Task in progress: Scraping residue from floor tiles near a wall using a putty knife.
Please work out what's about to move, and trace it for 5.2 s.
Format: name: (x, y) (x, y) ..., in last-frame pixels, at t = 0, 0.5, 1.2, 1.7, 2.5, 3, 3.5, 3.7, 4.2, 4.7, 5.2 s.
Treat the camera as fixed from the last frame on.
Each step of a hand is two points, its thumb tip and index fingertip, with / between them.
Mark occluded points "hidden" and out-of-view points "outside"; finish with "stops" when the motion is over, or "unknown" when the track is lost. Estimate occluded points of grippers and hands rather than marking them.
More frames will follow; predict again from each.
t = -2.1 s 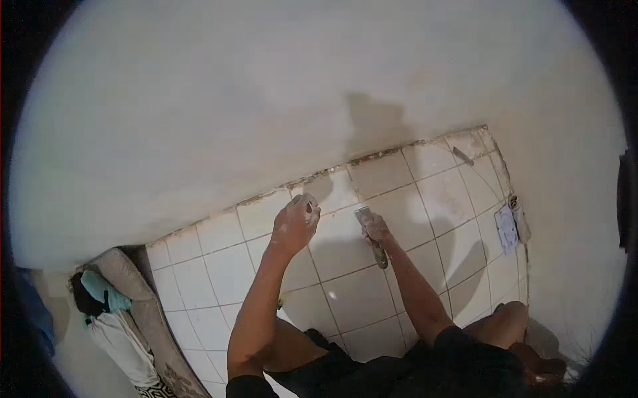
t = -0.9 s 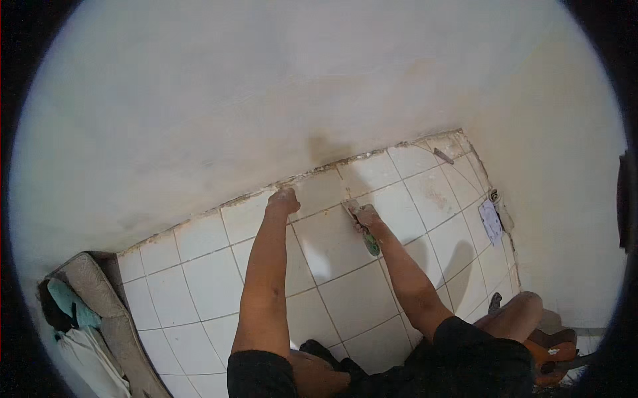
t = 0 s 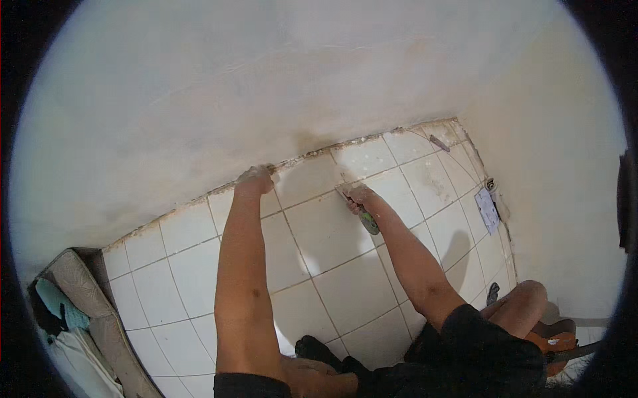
putty knife with green handle: (359, 209) (346, 191) (355, 205) (354, 197) (409, 243) (388, 270) (361, 273) (359, 271) (338, 226) (340, 267) (343, 271)
left hand: (269, 181)/(270, 172) (265, 185)/(261, 178) (262, 184)/(261, 176) (255, 187)/(251, 178) (250, 184)/(248, 177) (274, 178)/(270, 171) (269, 178)/(266, 174) (271, 177)/(262, 174) (249, 182)/(247, 177) (244, 184)/(242, 177) (233, 188)/(230, 180)
right hand: (342, 188)/(350, 196) (331, 169)/(337, 179) (340, 187)/(345, 192) (340, 179)/(342, 183) (397, 227)/(397, 235) (374, 261)/(383, 247) (356, 275)/(357, 254) (356, 279)/(357, 255) (339, 225)/(337, 214) (342, 273)/(336, 258) (344, 279)/(343, 271)

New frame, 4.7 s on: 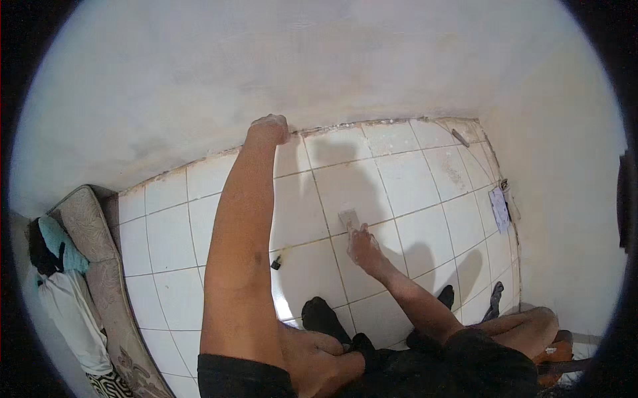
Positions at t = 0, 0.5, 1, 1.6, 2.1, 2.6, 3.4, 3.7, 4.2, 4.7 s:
putty knife with green handle: (356, 235) (358, 238) (357, 231) (338, 214) (353, 229) stops
black smartphone: hidden (260, 325) (260, 325) (260, 325) (260, 325) (260, 325) (260, 325) (260, 325) (262, 326) (228, 320)
left hand: (279, 136)/(277, 132) (268, 140)/(265, 133) (285, 116)/(280, 110) (232, 334)/(228, 336) (269, 333)/(244, 323) (265, 322)/(251, 320) (270, 317)/(250, 318) (274, 317)/(249, 317) (284, 329)/(251, 329) (251, 317)/(222, 314)
right hand: (356, 242)/(353, 225) (358, 245)/(358, 238) (352, 233)/(352, 223) (336, 221)/(338, 209) (351, 232)/(349, 216) stops

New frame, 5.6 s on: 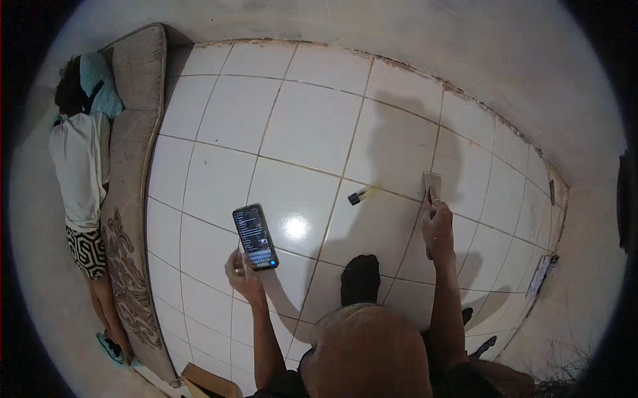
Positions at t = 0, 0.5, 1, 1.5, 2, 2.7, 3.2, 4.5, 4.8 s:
left hand: (244, 255)/(238, 253) (256, 259)/(244, 254) (262, 255)/(242, 252) (261, 261)/(244, 252) (259, 245)/(235, 232) (263, 250)/(237, 232) (264, 254)/(239, 233) (272, 259)/(239, 231) (272, 258)/(236, 230)

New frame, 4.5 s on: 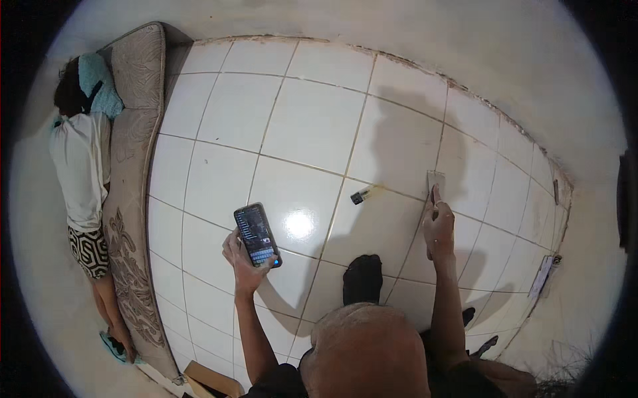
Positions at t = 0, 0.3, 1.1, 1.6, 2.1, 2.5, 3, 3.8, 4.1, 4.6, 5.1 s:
left hand: (275, 259)/(241, 230) (274, 257)/(238, 230) (272, 257)/(238, 229) (275, 259)/(237, 230) (275, 258)/(239, 230) (274, 259)/(239, 230) (273, 255)/(239, 229) (272, 260)/(240, 229) (271, 259)/(238, 230) (264, 249)/(236, 227) (261, 241)/(238, 223)

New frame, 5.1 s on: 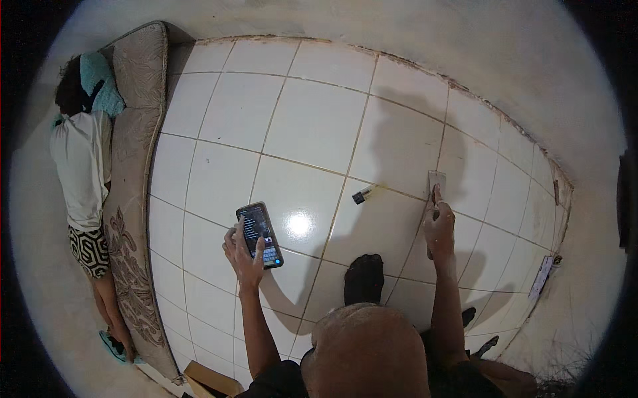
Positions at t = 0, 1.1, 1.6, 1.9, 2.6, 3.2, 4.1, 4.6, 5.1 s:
putty knife with green handle: (436, 206) (443, 169) (439, 194) (439, 194) (462, 209) (565, 268) (515, 242) (516, 260) (554, 308)
black smartphone: (259, 236) (259, 236) (259, 236) (258, 237) (311, 223) (516, 229) (484, 288) (485, 290) (494, 295)
left hand: (263, 239)/(241, 221) (259, 247)/(243, 232) (259, 248)/(243, 232) (268, 246)/(241, 229) (325, 233)/(285, 205) (496, 245)/(523, 190) (472, 295)/(489, 274) (469, 302)/(485, 283) (491, 234)/(500, 214)
right hand: (432, 204)/(441, 186) (441, 170)/(445, 157) (439, 194)/(443, 172) (436, 192)/(442, 175) (461, 210)/(466, 194) (560, 270)/(565, 258) (511, 247)/(518, 236) (511, 259)/(518, 250) (548, 310)/(555, 300)

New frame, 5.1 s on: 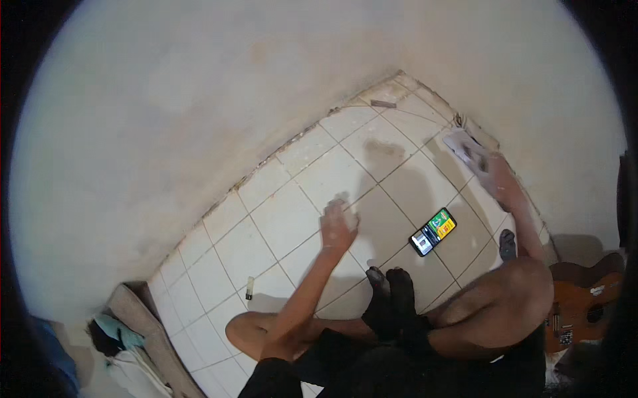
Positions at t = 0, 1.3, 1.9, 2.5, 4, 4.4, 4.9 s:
putty knife with green handle: (478, 161) (314, 190) (319, 197) (314, 218) (272, 264) (294, 268) (370, 244)
left hand: (357, 217)/(343, 201) (252, 213)/(256, 216) (232, 221)/(238, 224) (206, 238)/(210, 238) (195, 277)/(201, 275) (198, 266)/(204, 265) (307, 211)/(313, 224)
right hand: (473, 173)/(471, 157) (319, 198)/(310, 184) (322, 207)/(316, 194) (320, 230)/(318, 222) (280, 274)/(267, 256) (293, 272)/(287, 259) (364, 254)/(371, 232)

